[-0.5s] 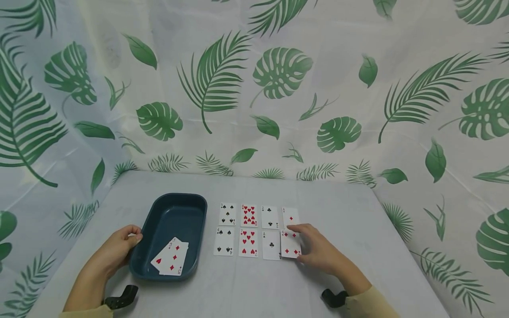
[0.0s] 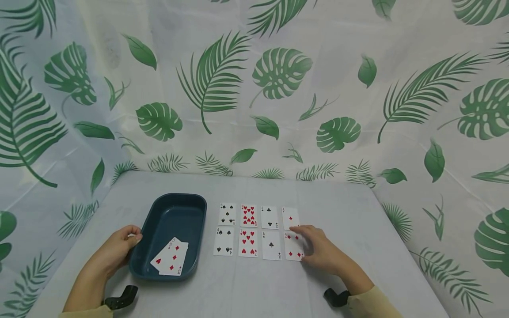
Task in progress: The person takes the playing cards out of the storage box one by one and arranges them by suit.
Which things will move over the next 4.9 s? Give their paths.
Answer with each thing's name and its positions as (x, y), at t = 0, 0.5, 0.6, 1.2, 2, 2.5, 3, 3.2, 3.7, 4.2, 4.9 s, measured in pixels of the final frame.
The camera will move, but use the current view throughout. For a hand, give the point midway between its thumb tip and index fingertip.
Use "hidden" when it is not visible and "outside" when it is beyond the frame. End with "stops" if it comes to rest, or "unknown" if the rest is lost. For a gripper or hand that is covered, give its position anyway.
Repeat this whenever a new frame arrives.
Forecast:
three of diamonds card: (174, 258) (174, 258) (174, 258) (174, 258) (174, 258) (174, 258) (174, 258) (174, 258) (165, 268) hidden hidden
right hand: (305, 242) (295, 238) (291, 237) (256, 235) (199, 244) (172, 248) (163, 253) (166, 254) (173, 256) stops

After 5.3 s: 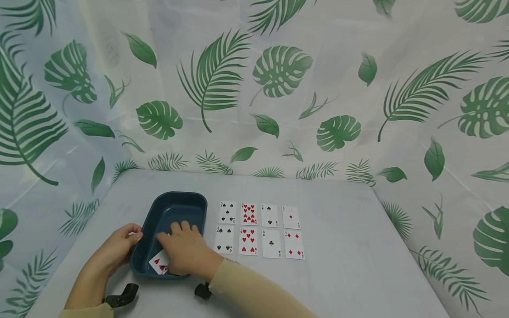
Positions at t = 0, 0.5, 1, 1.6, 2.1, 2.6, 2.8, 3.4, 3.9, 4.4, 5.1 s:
three of diamonds card: (165, 257) (163, 250) (163, 248) (172, 242) (197, 239) (223, 241) (236, 242) (269, 249) (283, 259) (294, 269) (298, 278)
right hand: (171, 250) (166, 245) (165, 245) (176, 238) (200, 235) (227, 237) (240, 238) (271, 244) (285, 254) (295, 263) (300, 273)

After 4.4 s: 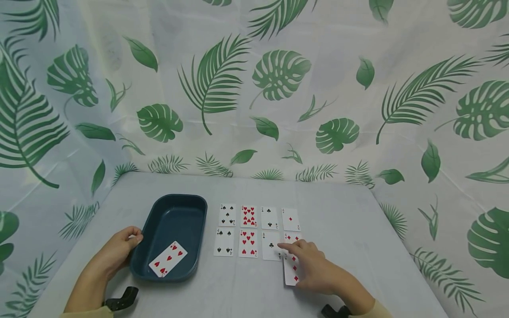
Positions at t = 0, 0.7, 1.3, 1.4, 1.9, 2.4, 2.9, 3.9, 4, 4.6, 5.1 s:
three of diamonds card: (294, 269) (298, 278) stops
five of hearts card: (168, 259) (168, 259) (168, 259) (168, 259) (168, 259) (168, 259) (168, 259) (168, 259) (168, 259) (168, 259) (156, 261)
right hand: (295, 264) (299, 274) (291, 258) (289, 256) (267, 249) (243, 249) (221, 248) (184, 237) (181, 237) (162, 244) (164, 249)

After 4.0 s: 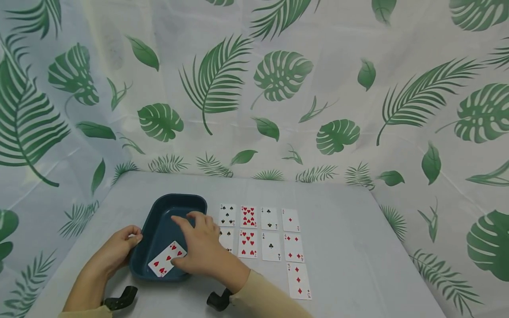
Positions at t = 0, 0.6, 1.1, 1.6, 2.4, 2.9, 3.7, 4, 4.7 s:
five of hearts card: (167, 259) (167, 259) (157, 261) (157, 261) (159, 254) (157, 263) stops
right hand: (181, 236) (162, 244) (163, 249) (167, 255) (171, 251) (169, 254) (165, 259) stops

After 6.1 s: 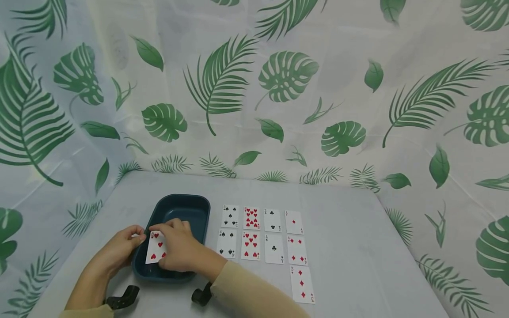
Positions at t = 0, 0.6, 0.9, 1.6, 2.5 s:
five of hearts card: (157, 247) (170, 247) (183, 250) (212, 257) (247, 274)
right hand: (163, 245) (176, 245) (188, 249) (216, 256) (251, 271)

